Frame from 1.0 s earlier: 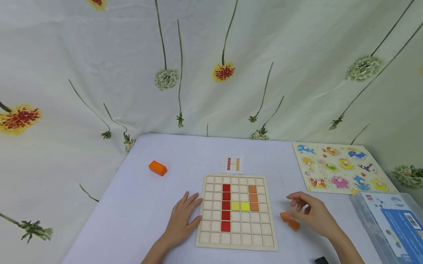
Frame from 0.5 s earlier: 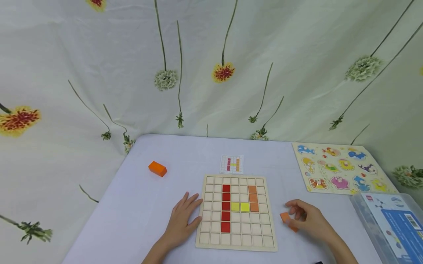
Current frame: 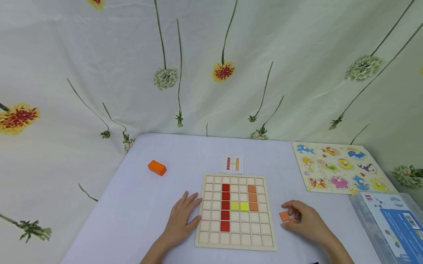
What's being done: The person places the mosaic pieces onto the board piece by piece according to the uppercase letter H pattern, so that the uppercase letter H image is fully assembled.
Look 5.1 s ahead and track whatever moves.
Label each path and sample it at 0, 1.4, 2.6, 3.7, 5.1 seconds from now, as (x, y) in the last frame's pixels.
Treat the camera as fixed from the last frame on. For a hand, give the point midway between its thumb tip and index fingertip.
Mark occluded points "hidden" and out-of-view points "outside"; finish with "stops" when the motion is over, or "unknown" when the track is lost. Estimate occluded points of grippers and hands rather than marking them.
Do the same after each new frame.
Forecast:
orange square mosaic tile: (284, 216) (284, 213) (271, 204) (256, 216) (255, 217)
right hand: (273, 215) (276, 213) (263, 205) (248, 217) (286, 208)

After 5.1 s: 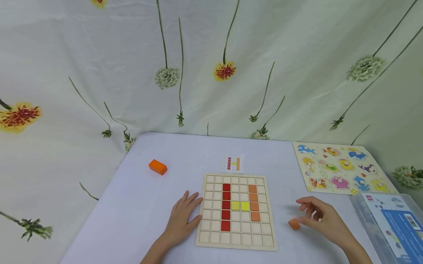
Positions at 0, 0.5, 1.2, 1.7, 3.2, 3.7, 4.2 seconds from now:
orange square mosaic tile: (294, 224) (294, 224) (294, 224) (293, 223) (280, 207) (267, 216) (259, 223)
right hand: (286, 208) (286, 218) (283, 221) (283, 222) (271, 208) (258, 217) (250, 226)

